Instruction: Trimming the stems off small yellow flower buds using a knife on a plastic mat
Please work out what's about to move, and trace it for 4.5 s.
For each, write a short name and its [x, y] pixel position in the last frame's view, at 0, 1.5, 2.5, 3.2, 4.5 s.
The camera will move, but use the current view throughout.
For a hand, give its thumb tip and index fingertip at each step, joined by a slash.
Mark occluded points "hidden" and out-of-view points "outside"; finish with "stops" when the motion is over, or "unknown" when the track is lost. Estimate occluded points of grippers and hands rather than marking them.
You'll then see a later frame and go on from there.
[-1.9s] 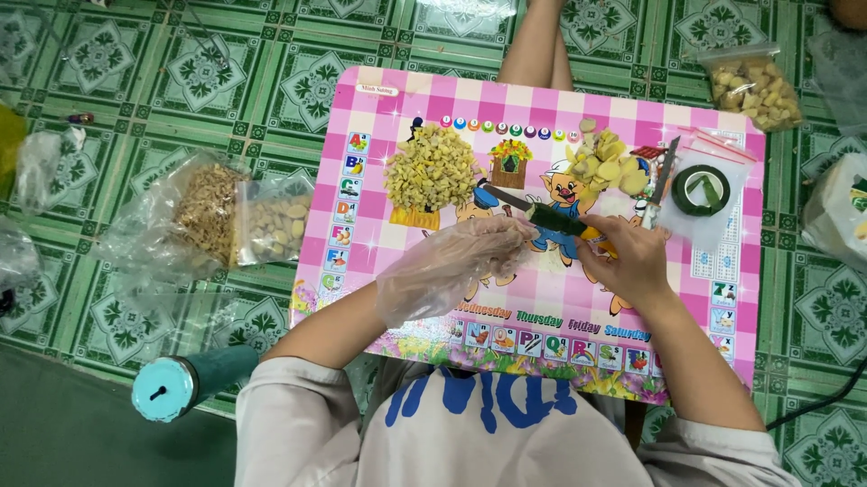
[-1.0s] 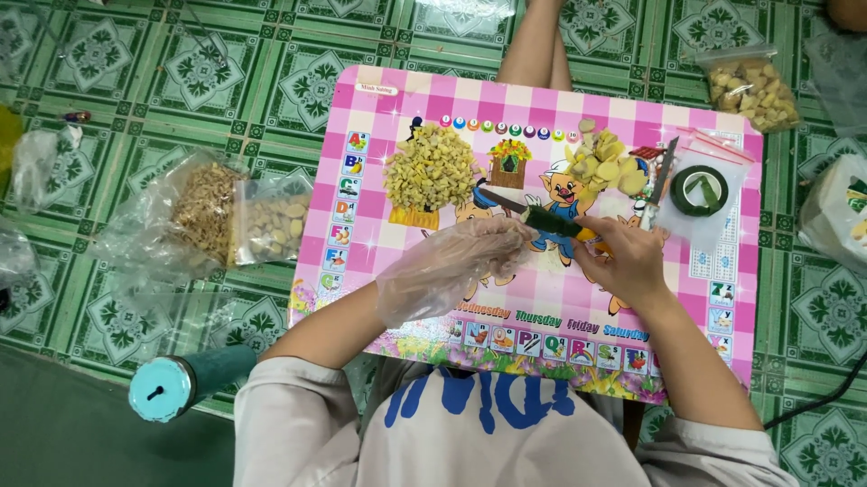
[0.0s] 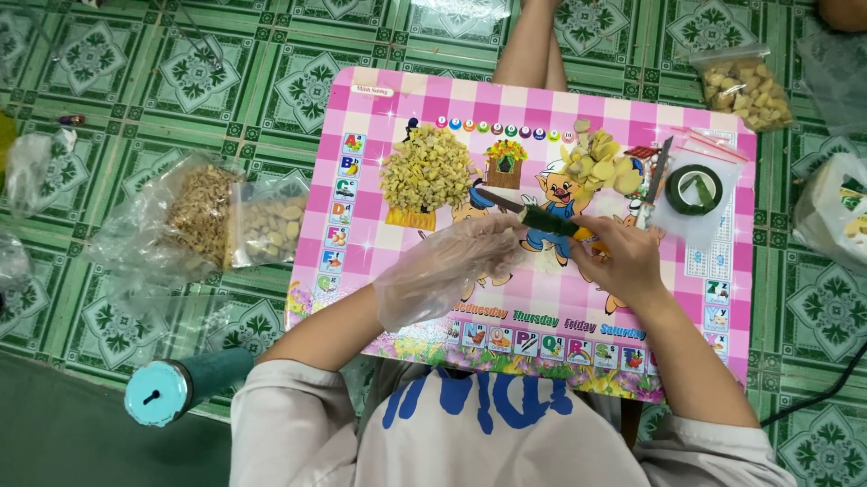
knife with green-taped yellow handle: [545, 221] [549, 238] [547, 252] [543, 252] [549, 263]
small pale yellow slice: hidden [520, 237] [518, 248] [513, 250] [513, 259]
left hand: [514, 236]/[530, 231] [516, 246]/[532, 243] [519, 252]/[511, 264] [515, 267]/[511, 264] [519, 285]/[490, 291]
right hand: [570, 239]/[576, 218] [573, 246]/[573, 237] [572, 244]/[582, 244] stops

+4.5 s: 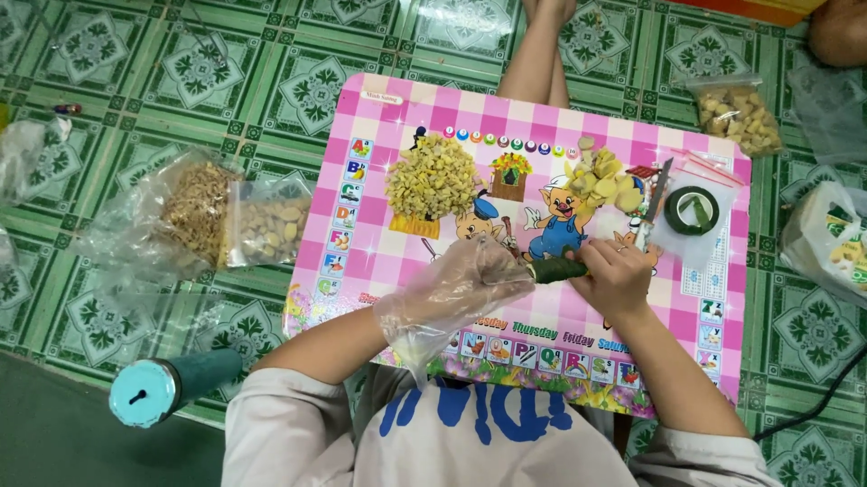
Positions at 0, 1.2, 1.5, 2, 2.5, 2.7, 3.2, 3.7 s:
left hand: [527, 291]/[498, 296] [519, 289]/[515, 283] [520, 286]/[500, 289] [516, 289]/[508, 290] [517, 285]/[510, 285] [515, 286]/[518, 280] [512, 279]/[504, 288] [512, 283]/[510, 284]

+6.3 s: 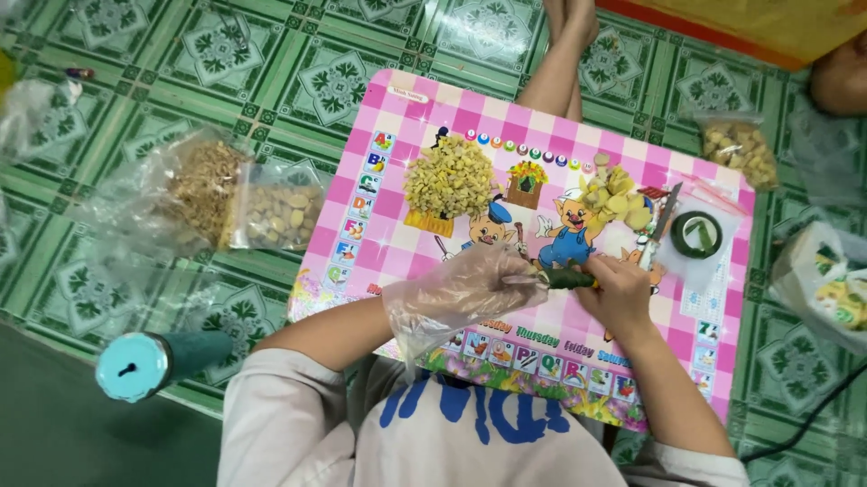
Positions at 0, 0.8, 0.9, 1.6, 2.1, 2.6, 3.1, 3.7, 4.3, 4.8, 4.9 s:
knife with green-taped yellow handle: [564, 279] [563, 280] [563, 282] [600, 277] [547, 328] [564, 329] [545, 325] [540, 323] [570, 336] [548, 325] [547, 323]
small pale yellow slice: [535, 269] hidden hidden hidden [508, 278] stops
left hand: [532, 301]/[522, 301] [524, 301]/[512, 301] [525, 300]/[516, 300] [487, 307]/[451, 303] [503, 306]/[479, 285] [503, 308]/[503, 275] [509, 314]/[488, 281] [511, 293]/[506, 261] [514, 295]/[511, 278] [506, 309]/[515, 270] [508, 305]/[515, 268]
right hand: [574, 267]/[587, 280] [571, 271]/[583, 280] [572, 272]/[585, 281] [614, 307]/[615, 283] [586, 363]/[554, 326] [611, 357]/[573, 332] [586, 354]/[550, 328] [586, 363]/[547, 327] [623, 376]/[582, 332] [600, 362]/[561, 326] [595, 357]/[554, 328]

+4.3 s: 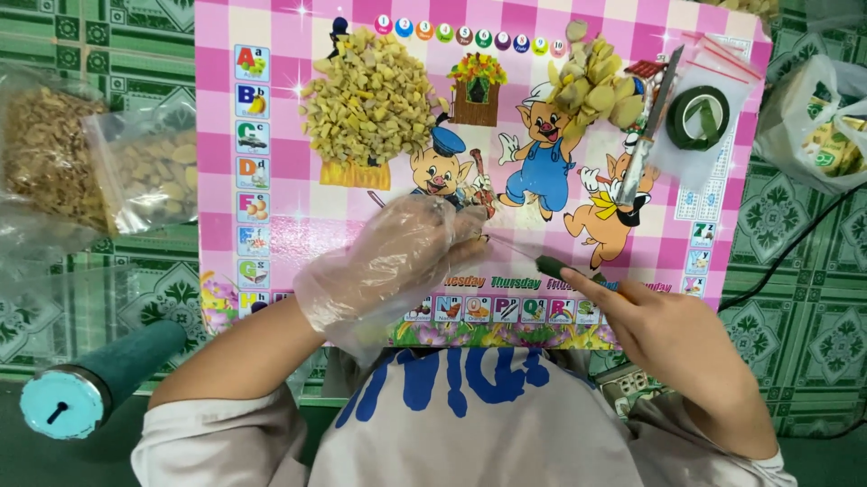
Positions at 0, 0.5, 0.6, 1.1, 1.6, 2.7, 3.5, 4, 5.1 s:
knife with green-taped yellow handle: [553, 268] [527, 258] [525, 257] [523, 257] [550, 272] [560, 274] [567, 256] [549, 264] [529, 253]
left hand: [482, 250]/[477, 224] [472, 269]/[481, 214] [474, 266]/[481, 213] [478, 248]/[480, 221] [466, 264]/[487, 208] [477, 254]/[486, 216] [485, 257]/[489, 207] [469, 265]/[478, 209] [478, 259]/[473, 208]
right hand: [613, 311]/[568, 266] [587, 297]/[542, 262] [583, 295]/[534, 264] [586, 294]/[534, 262] [611, 316]/[566, 270] [628, 323]/[578, 267] [627, 301]/[589, 250] [613, 306]/[570, 261] [586, 287]/[544, 255]

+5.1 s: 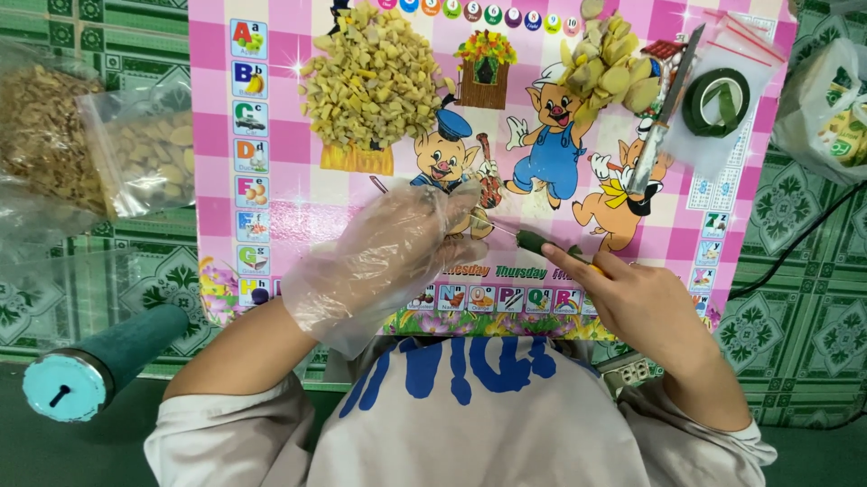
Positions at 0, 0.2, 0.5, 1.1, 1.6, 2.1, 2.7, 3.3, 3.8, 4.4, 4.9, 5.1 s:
knife with green-taped yellow handle: [534, 242] [535, 242] [532, 244] [527, 243] [534, 251] [547, 255] [547, 249] [586, 243] [562, 148] [607, 113] [581, 123] [576, 124]
left hand: [480, 251]/[476, 197] [491, 248]/[475, 200] [494, 248]/[472, 198] [499, 238]/[481, 193] [500, 229]/[502, 198] [490, 235]/[502, 202] [498, 233]/[501, 209] [497, 253]/[502, 180] [478, 231]/[489, 208] [450, 178]/[470, 151] [463, 184]/[457, 152] [452, 205]/[481, 150]
right hand: [592, 278]/[549, 245] [594, 276]/[547, 252] [590, 281]/[544, 253] [579, 284]/[537, 250] [591, 291]/[540, 257] [607, 299]/[564, 258] [605, 285]/[564, 248] [656, 282]/[610, 237] [594, 190]/[579, 152] [625, 159]/[628, 107] [609, 165]/[600, 123] [606, 169]/[592, 125]

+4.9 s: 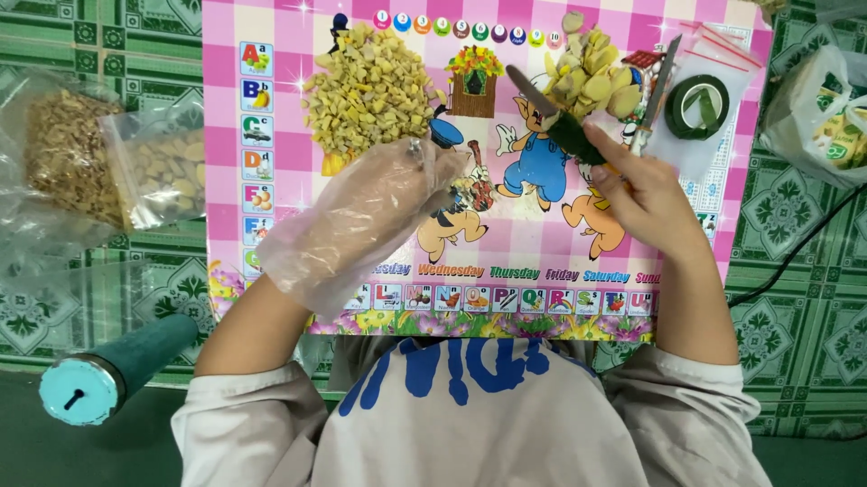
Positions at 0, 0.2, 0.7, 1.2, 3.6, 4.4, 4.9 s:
left hand: [456, 189]/[452, 160] [448, 210]/[473, 157] [413, 180]/[420, 168] [362, 70]/[379, 84] [196, 17]/outside [326, 62]/[366, 36] [327, 19]/outside

